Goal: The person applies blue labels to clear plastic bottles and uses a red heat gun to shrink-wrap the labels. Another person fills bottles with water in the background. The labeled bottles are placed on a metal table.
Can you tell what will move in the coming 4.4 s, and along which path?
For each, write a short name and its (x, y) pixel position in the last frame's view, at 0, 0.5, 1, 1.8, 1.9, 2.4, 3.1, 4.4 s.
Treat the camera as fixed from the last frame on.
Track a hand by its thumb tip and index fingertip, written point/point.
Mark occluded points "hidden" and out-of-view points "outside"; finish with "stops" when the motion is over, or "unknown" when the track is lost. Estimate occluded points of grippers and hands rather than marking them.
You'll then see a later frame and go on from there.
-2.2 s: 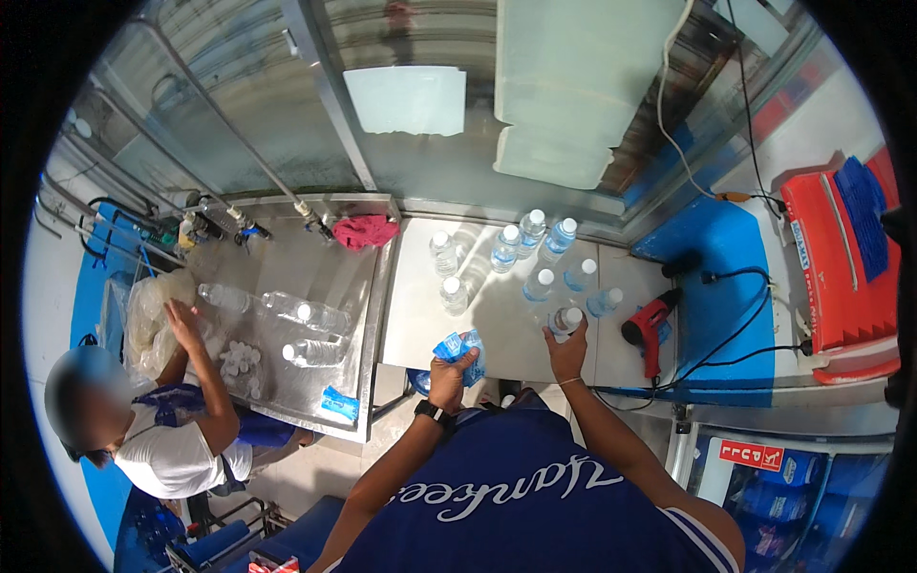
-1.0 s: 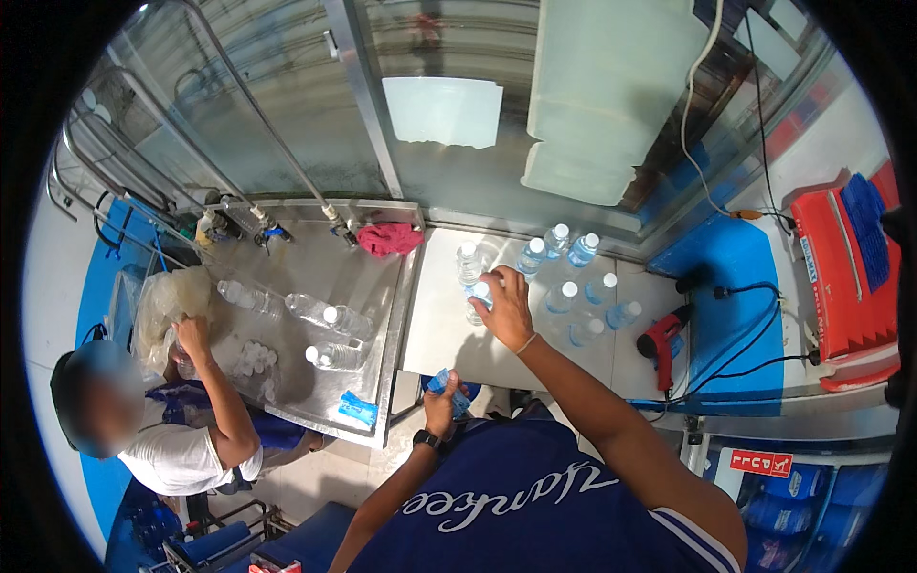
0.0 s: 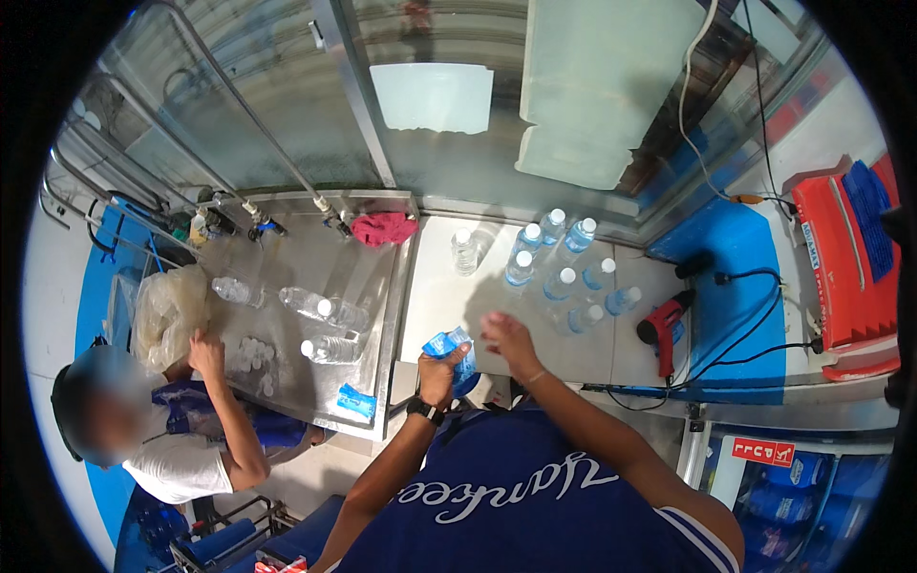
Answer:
bunch of blue labels: (451, 354) (447, 366) (436, 389) (296, 375) (300, 373) (356, 337) (454, 302) (478, 376)
clear water bottle: (331, 350) (331, 350) (331, 350) (308, 365) (311, 365) (370, 346) (474, 310) (474, 316)
clear water bottle: (342, 314) (342, 314) (342, 314) (367, 319) (371, 320) (388, 323) (500, 309) (500, 315)
clear water bottle: hidden hidden (333, 348) (341, 367) (340, 367) hidden hidden (522, 328)
blue label sleeve: hidden (478, 279) (458, 254) (463, 259) (463, 259) (463, 259) hidden hidden
left hand: (466, 347)/(461, 338) (450, 346)/(456, 347) (437, 370)/(445, 376) (324, 369)/(296, 355) (326, 371)/(301, 358) (380, 343)/(368, 317) (480, 315)/(470, 286) (492, 362)/(495, 363)
right hand: (484, 324)/(487, 316) (482, 284)/(487, 283) (462, 252)/(455, 228) (322, 361)/(296, 337) (324, 366)/(302, 344) (387, 338)/(394, 314) (489, 320)/(503, 300) (534, 340)/(542, 335)

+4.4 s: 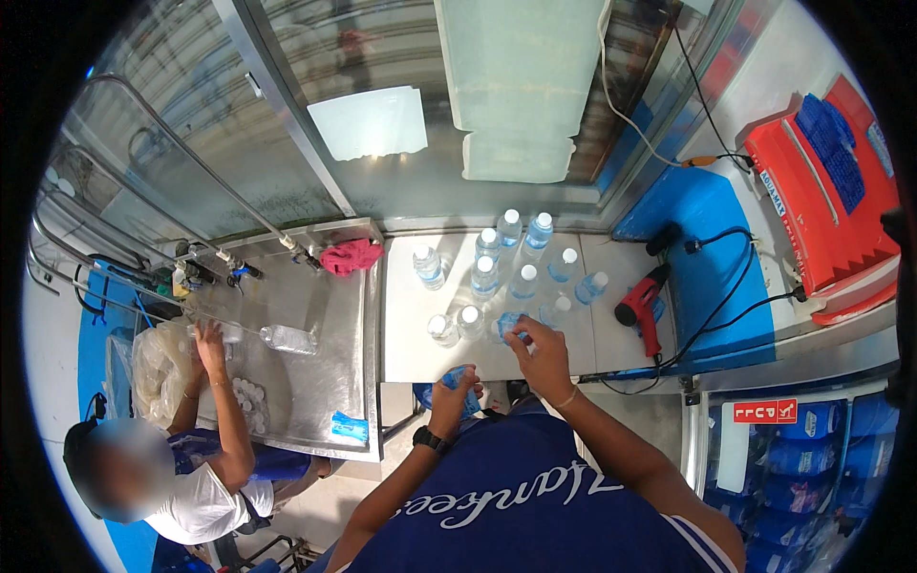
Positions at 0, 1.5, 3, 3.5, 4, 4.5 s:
bunch of blue labels: (460, 385) (452, 378) (436, 382) (443, 372) (434, 392) hidden
blue label sleeve: hidden (480, 373) (429, 309) hidden hidden hidden
blue label sleeve: hidden hidden hidden (456, 362) (491, 314) (469, 311)
left hand: (471, 369)/(475, 370) (473, 378)/(458, 363) (439, 373)/(434, 358) (467, 367)/(451, 350) (442, 375)/(438, 369) (330, 398)/(292, 408)
right hand: (507, 341)/(514, 335) (488, 366)/(486, 371) (427, 322)/(421, 290) (464, 366)/(466, 363) (498, 311)/(505, 308) (476, 318)/(481, 310)

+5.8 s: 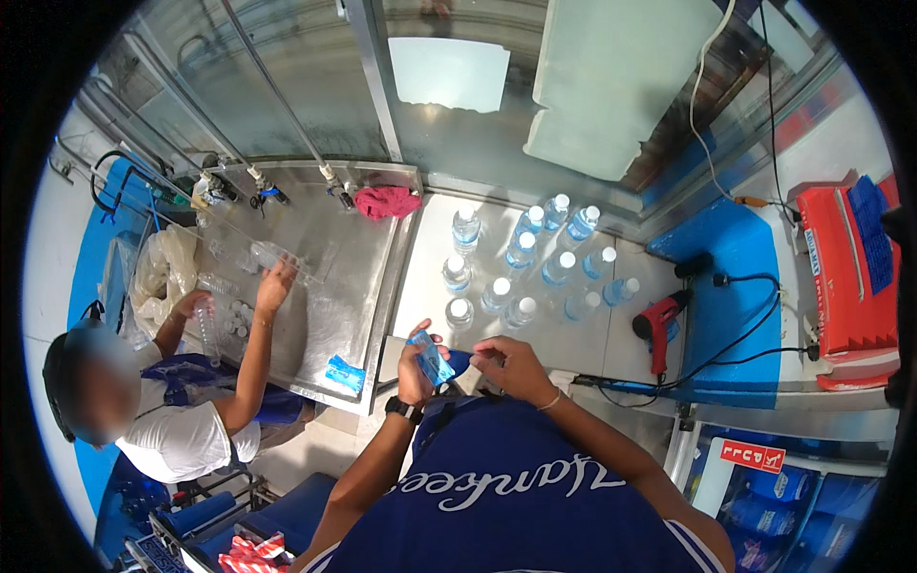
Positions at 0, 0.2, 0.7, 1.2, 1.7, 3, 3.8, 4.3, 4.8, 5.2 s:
bunch of blue labels: (431, 360) (433, 361) (428, 351) (423, 363) (419, 372) (465, 366) (515, 398) (530, 397) (518, 402) (455, 396)
blue label sleeve: hidden hidden (448, 351) (473, 331) (455, 309) hidden hidden hidden hidden hidden
blue label sleeve: hidden hidden hidden hidden hidden (480, 356) (527, 389) (535, 385) (532, 388) (547, 375)
left hand: (433, 342)/(427, 318) (443, 354)/(443, 333) (449, 351)/(437, 327) (430, 348)/(431, 334) (423, 353)/(426, 347) (481, 364)/(473, 343) (515, 383)/(516, 371) (536, 382)/(535, 371) (525, 387)/(521, 374) (451, 379)/(454, 366)
right hand: (473, 360)/(478, 345) (453, 369)/(457, 352) (453, 357)/(454, 352) (479, 333)/(482, 333) (457, 317)/(456, 302) (487, 368)/(490, 365) (531, 390)/(528, 386) (542, 392)/(540, 385) (541, 384)/(535, 383) (555, 370)/(552, 369)

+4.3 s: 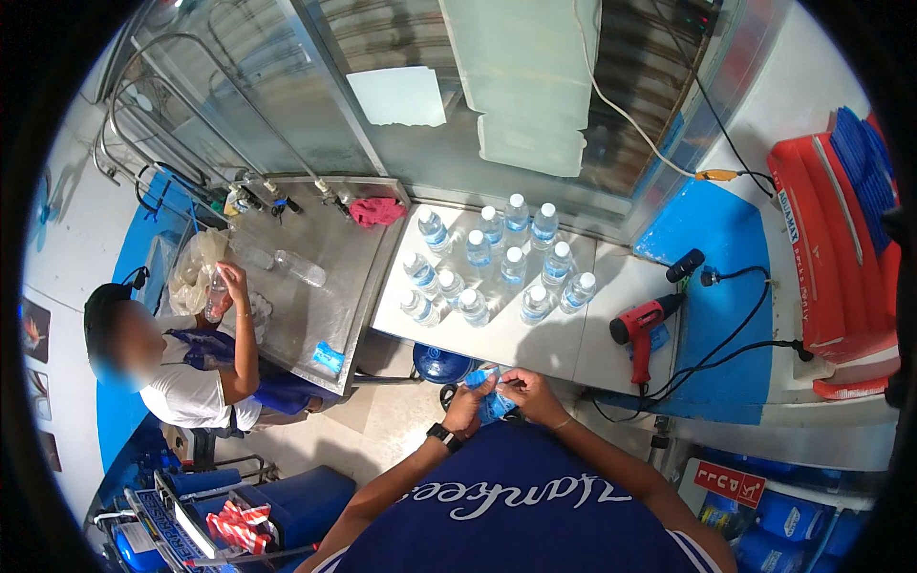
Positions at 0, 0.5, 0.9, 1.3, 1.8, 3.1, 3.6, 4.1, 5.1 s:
red heat gun: (642, 321) (642, 321) (642, 321) (642, 321) (642, 321) (642, 321) (642, 321) (642, 321) (648, 340)
bunch of blue labels: (487, 393) (470, 394) (403, 380) (354, 366) (308, 361) (507, 345) (474, 348) (319, 360) hidden
clear water bottle: hidden hidden hidden hidden (302, 321) (528, 346) (530, 340) stops
blue label sleeve: (493, 381) (488, 383) (507, 373) (494, 374) (475, 375) (532, 348) hidden hidden hidden
left hand: (490, 377)/(496, 368) (476, 380)/(481, 369) (410, 365)/(419, 356) (358, 353)/(366, 344) (324, 348)/(308, 354) (528, 368)/(531, 335) (489, 365)/(483, 338) (323, 362)/(320, 359) (438, 232)/(448, 215)
right hand: (497, 388)/(500, 382) (496, 379)/(494, 379) (515, 368)/(514, 367) (499, 371)/(502, 370) (478, 374)/(483, 373) (527, 356)/(542, 344) (520, 355)/(548, 324) (604, 364)/(623, 345) (631, 364)/(646, 360)

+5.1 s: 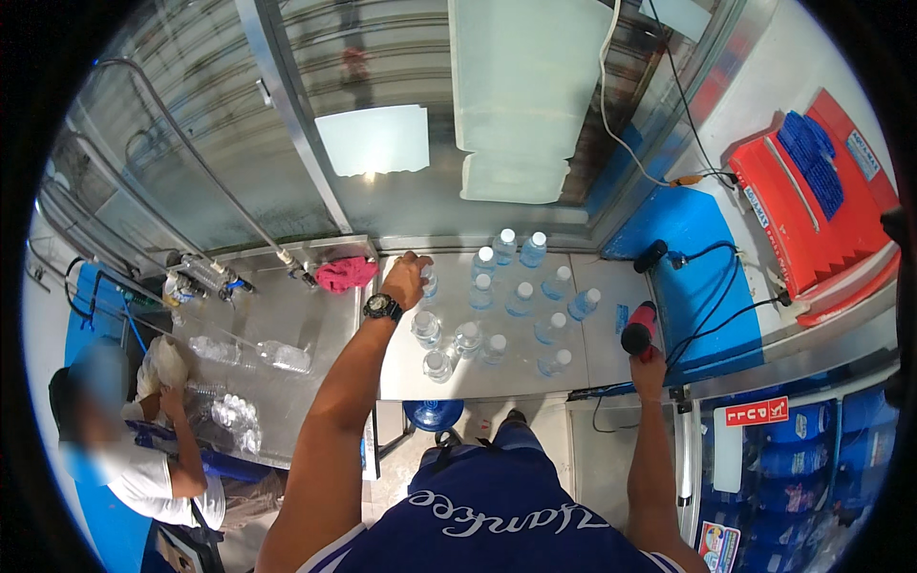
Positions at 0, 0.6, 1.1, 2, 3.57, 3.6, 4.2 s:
red heat gun: (640, 329) (538, 288) (520, 286) (506, 294) (476, 273) (475, 272) (500, 292)
clear water bottle: (426, 281) (419, 257) (417, 258) (405, 259) (398, 255) (398, 254) (391, 246)
left hand: (423, 283)/(429, 263) (401, 264)/(412, 247) (399, 268)/(410, 251) (403, 248)/(385, 245) (379, 252)/(385, 240) (379, 252)/(386, 239) (374, 243)/(378, 228)
right hand: (633, 355)/(643, 347) (538, 338)/(529, 323) (519, 329)/(510, 320) (502, 334)/(496, 328) (467, 307)/(464, 304) (467, 306)/(463, 304) (490, 334)/(486, 324)

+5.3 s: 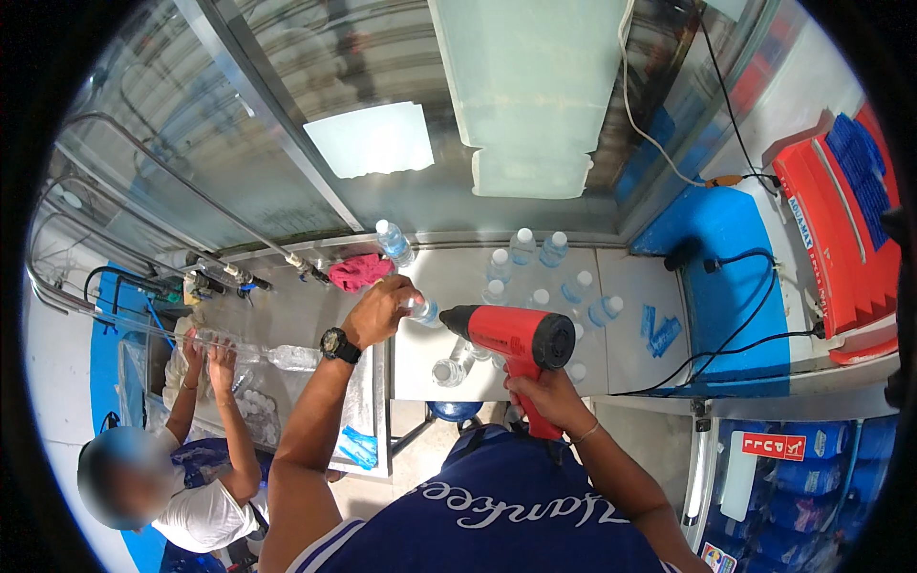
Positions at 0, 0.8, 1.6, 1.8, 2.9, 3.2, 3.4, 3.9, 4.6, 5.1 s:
red heat gun: (516, 337) (528, 334) (538, 328) (566, 349) (532, 384) (531, 380) (537, 379) (559, 388) (585, 365) (562, 347)
clear water bottle: hidden hidden hidden (494, 297) (494, 297) (494, 297) (494, 297) (494, 297) (496, 304) (466, 292)
clear water bottle: (423, 309) (426, 273) (421, 251) (415, 242) stops
clear water bottle: (449, 372) (449, 372) (449, 372) (449, 372) (427, 353) (434, 342) (438, 324) (443, 247) (442, 239) (442, 239)
left hand: (409, 310)/(418, 298) (426, 248)/(411, 240) (432, 218)/(400, 214) (439, 294)/(422, 262) (431, 351)/(425, 335) (436, 334)/(424, 322) (441, 310)/(427, 299) (446, 228)/(429, 217) (485, 302)/(497, 294) (467, 284)/(464, 270)
right hand: (511, 385)/(507, 373) (519, 383)/(515, 366) (525, 375)/(521, 358) (554, 402)/(548, 380) (535, 431)/(527, 416) (532, 430)/(525, 411) (535, 429)/(528, 411) (552, 437)/(547, 416) (570, 410)/(569, 391) (552, 396)/(547, 378)

